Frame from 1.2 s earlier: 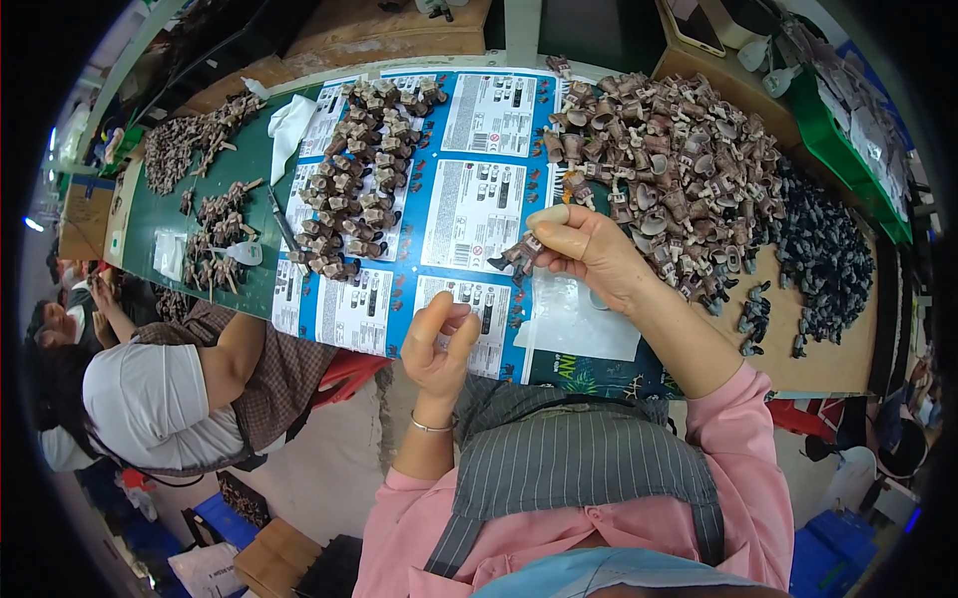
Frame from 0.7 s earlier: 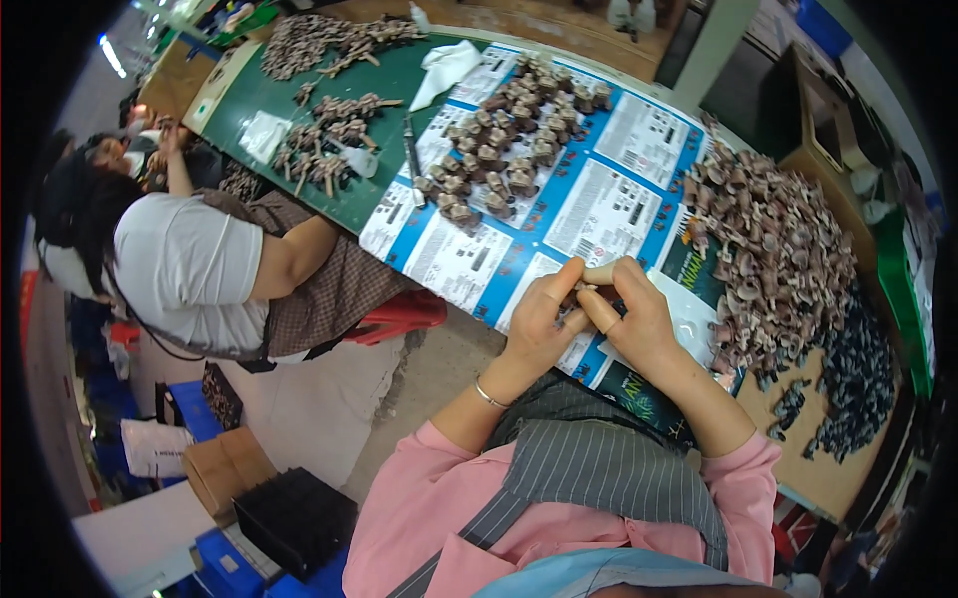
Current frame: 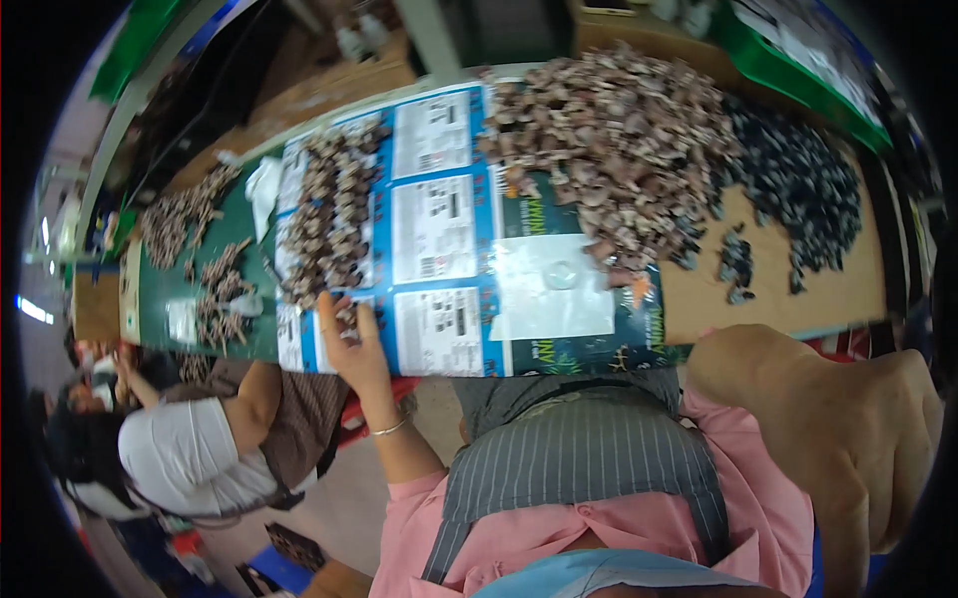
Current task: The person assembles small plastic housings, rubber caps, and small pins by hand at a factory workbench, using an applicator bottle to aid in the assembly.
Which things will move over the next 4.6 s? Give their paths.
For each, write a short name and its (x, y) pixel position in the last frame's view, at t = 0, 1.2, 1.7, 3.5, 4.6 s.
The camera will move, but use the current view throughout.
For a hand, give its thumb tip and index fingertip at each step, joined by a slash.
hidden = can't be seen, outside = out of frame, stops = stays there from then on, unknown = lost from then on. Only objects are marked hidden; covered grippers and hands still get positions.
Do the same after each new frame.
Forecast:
brown toy figure body with dark feet: (346, 318) (371, 320) (346, 297) stops
small brown plastic housing: hidden hidden (535, 185) (446, 279) (447, 279)
left hand: (363, 309)/(325, 295) (381, 309)/(366, 294) (521, 205)/(530, 179) (469, 284)/(447, 247) (468, 286)/(448, 250)
right hand: (915, 437)/(890, 457) (885, 418)/(869, 437) (886, 474)/(875, 484) (721, 280)/(728, 255) (709, 292)/(715, 276)

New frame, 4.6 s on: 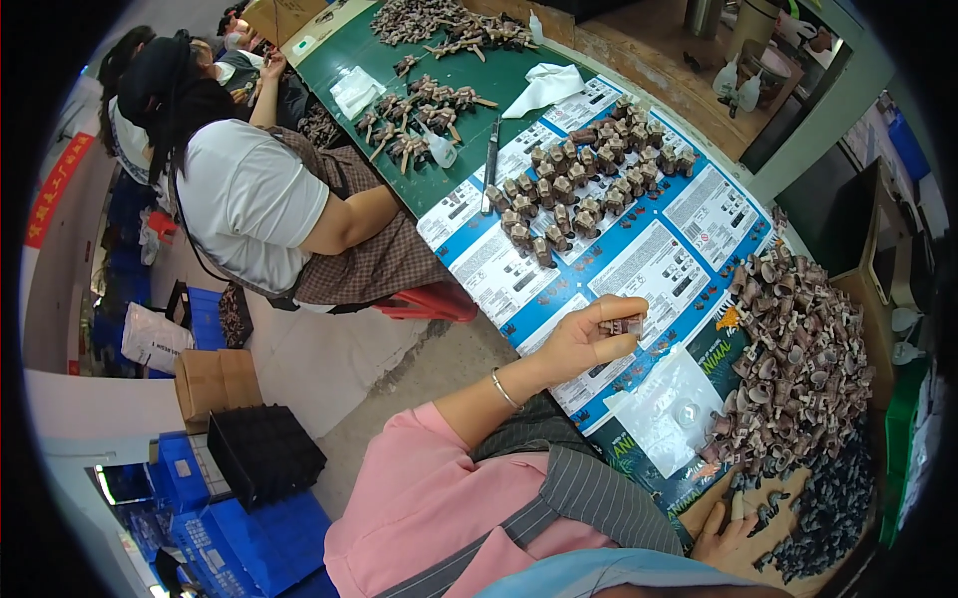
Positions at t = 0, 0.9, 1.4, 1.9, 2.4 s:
left hand: (630, 347)/(644, 308) (630, 348)/(646, 306) (631, 348)/(645, 307) (631, 346)/(646, 306) (607, 324)/(614, 286)

